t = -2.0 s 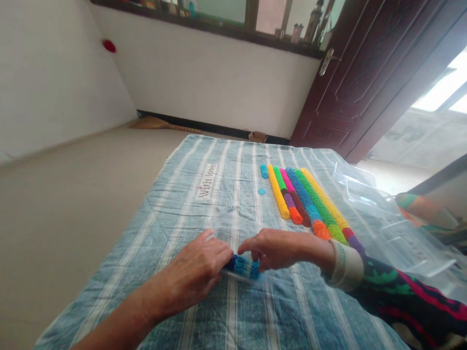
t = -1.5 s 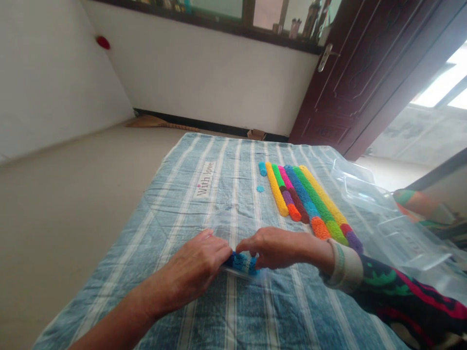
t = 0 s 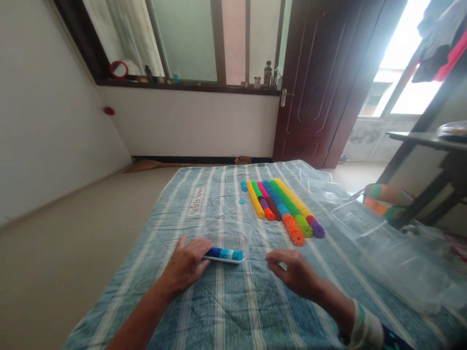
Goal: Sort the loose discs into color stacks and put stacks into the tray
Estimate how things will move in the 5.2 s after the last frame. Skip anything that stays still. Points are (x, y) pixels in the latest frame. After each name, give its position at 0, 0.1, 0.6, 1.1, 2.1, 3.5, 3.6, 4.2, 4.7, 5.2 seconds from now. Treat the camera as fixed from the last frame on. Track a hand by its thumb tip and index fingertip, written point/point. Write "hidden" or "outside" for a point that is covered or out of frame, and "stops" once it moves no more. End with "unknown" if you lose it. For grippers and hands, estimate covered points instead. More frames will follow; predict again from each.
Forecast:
left hand: (204, 260)/(214, 252) (205, 260)/(215, 253) (204, 258)/(215, 252) (201, 258)/(216, 252) (200, 260)/(215, 251) (208, 261)/(221, 252) (205, 263)/(221, 249) (201, 266)/(217, 256) (234, 276)/(246, 252) (237, 270)/(252, 247)
right hand: (270, 264)/(265, 267) (273, 272)/(269, 275) (275, 274)/(270, 277) (276, 276)/(269, 275) (277, 281)/(270, 280) (267, 256)/(264, 260) stops

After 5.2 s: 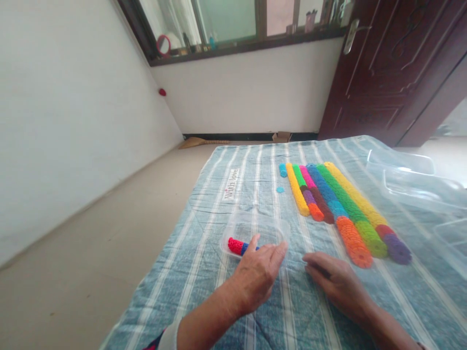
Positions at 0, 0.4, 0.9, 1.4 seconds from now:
left hand: (271, 271)/(290, 248) (268, 271)/(285, 241) (246, 244)/(256, 225) (265, 190)/(267, 193)

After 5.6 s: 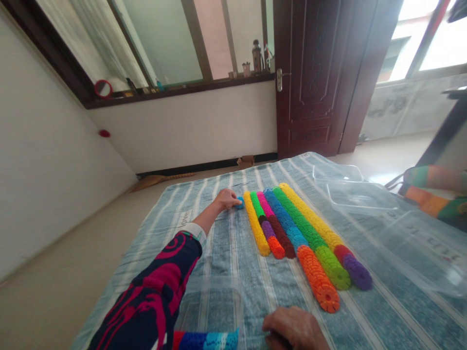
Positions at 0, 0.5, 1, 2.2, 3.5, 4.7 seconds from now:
left hand: (240, 203)/(237, 204) (239, 206)/(236, 204) (239, 208)/(240, 205) (238, 211)/(237, 208) (186, 306)/(183, 296) (178, 301)/(174, 307)

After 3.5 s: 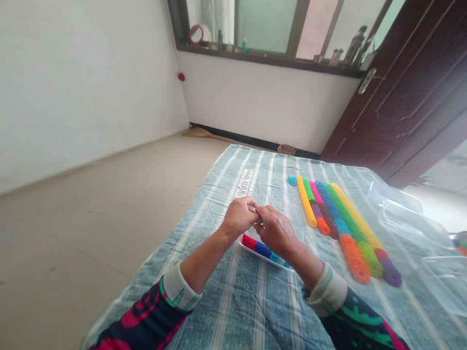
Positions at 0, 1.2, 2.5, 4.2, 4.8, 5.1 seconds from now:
left hand: (261, 218)/(259, 212) (250, 215)/(246, 217) (250, 232)/(253, 222) (247, 227)/(249, 205) (244, 232)/(248, 209) (245, 232)/(251, 209)
right hand: (258, 224)/(253, 213) (249, 233)/(249, 224) (255, 231)/(247, 226) (298, 185)/(293, 181) (290, 180)/(291, 176) (287, 181)/(288, 177)

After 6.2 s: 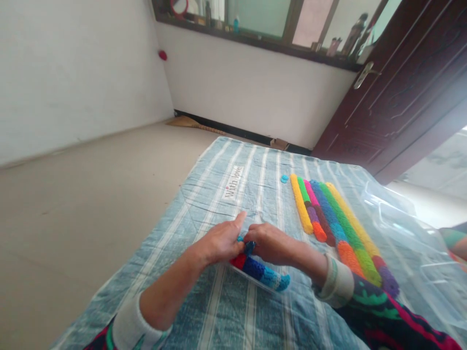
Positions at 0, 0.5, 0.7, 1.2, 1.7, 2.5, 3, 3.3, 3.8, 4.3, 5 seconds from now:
right hand: (256, 247)/(249, 255) (254, 247)/(245, 249) (252, 247)/(244, 247) (252, 245)/(242, 241) (251, 246)/(239, 242) (255, 237)/(241, 235) (265, 233)/(256, 238) (266, 240)/(261, 247) (254, 248)/(256, 240) (251, 250)/(254, 241) (251, 249)/(251, 242)

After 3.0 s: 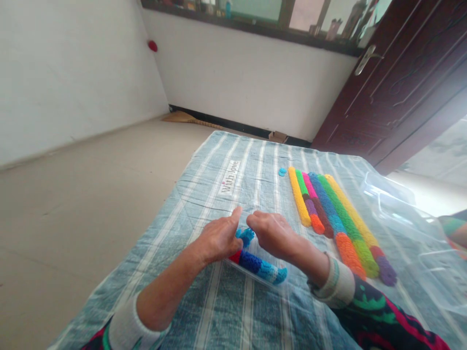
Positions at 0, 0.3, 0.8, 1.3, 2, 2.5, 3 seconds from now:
right hand: (262, 227)/(253, 233) (262, 235)/(258, 242) (250, 243)/(253, 234) (248, 245)/(251, 236) (248, 243)/(248, 237) (246, 238)/(245, 237) (247, 239)/(241, 241)

